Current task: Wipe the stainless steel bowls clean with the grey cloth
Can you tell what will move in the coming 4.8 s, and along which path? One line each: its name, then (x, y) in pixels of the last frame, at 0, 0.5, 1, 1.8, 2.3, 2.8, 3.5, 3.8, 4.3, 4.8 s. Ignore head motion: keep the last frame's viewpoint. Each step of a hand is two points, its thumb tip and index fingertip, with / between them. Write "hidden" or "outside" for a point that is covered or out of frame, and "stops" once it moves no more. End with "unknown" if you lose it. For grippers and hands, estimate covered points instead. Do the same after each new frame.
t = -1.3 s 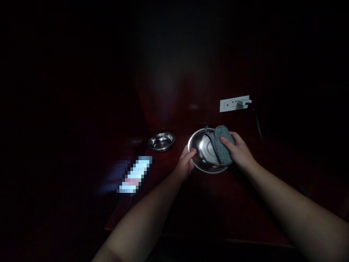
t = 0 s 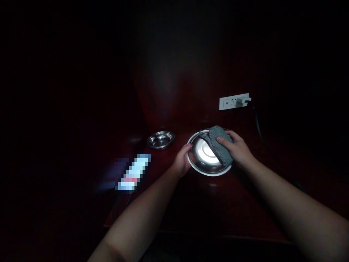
large stainless steel bowl: (209, 153) (209, 148) (208, 150) (207, 157) (209, 160) (209, 162) stops
grey cloth: (220, 144) (221, 141) (220, 144) (218, 148) (218, 150) stops
left hand: (191, 143)/(198, 141) (195, 147)/(197, 144) (192, 144)/(195, 143) (193, 145)/(196, 145) (194, 146)/(198, 147) (196, 147)/(199, 149) (198, 149)/(201, 150) (199, 150)/(202, 150) (198, 150)/(199, 149) (197, 149)/(197, 149)
right hand: (217, 138)/(219, 135) (220, 135)/(222, 133) (218, 137)/(219, 136) (214, 140)/(214, 140) (213, 143)/(212, 141) stops

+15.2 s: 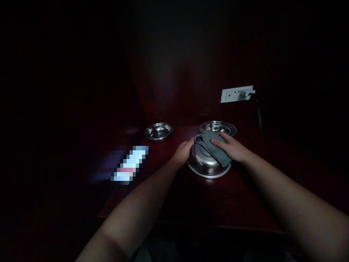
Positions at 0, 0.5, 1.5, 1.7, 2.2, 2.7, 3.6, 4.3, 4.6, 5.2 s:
large stainless steel bowl: (209, 156) (209, 156) (208, 157) (208, 158) (208, 157) (209, 157) (208, 156) (208, 147) stops
left hand: (194, 139)/(198, 144) (194, 139)/(198, 144) (193, 139)/(195, 146) (194, 139)/(196, 146) (194, 139)/(196, 145) (194, 139)/(196, 145) (192, 140)/(195, 144) (186, 137)/(196, 138) (195, 144)/(194, 137) (194, 143)/(194, 136)
right hand: (211, 140)/(210, 137) (211, 140)/(210, 138) (211, 140)/(209, 137) (211, 140)/(209, 138) (211, 140)/(210, 138) (210, 140)/(210, 138) (209, 142)/(210, 137) (215, 135)/(218, 131) stops

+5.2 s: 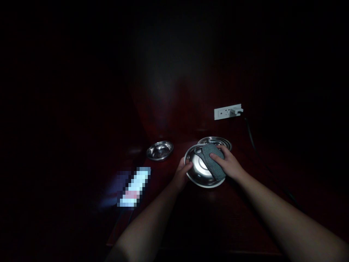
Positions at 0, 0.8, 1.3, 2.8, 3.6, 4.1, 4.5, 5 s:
left hand: (192, 163)/(193, 155) (191, 161)/(195, 156) (193, 164)/(194, 158) (186, 156)/(196, 156) (191, 161)/(193, 155) (191, 162)/(194, 155) (192, 162)/(195, 157) (184, 156)/(193, 155)

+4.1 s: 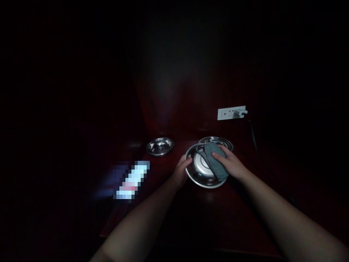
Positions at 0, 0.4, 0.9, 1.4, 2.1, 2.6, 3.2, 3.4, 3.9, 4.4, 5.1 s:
left hand: (192, 158)/(195, 153) (193, 159)/(196, 154) (186, 153)/(194, 152) (198, 162)/(196, 154) (201, 163)/(199, 155) (203, 165)/(200, 155) (204, 165)/(202, 156) (203, 165)/(199, 156) (202, 166)/(197, 154) stops
right hand: (212, 153)/(211, 148) (212, 153)/(210, 148) (213, 149)/(212, 148) (213, 151)/(213, 148) (213, 151)/(212, 149) (213, 150)/(212, 149) (213, 151)/(214, 150) (213, 151)/(214, 150) (213, 151)/(214, 149) (212, 151)/(214, 149) (212, 152)/(221, 151)

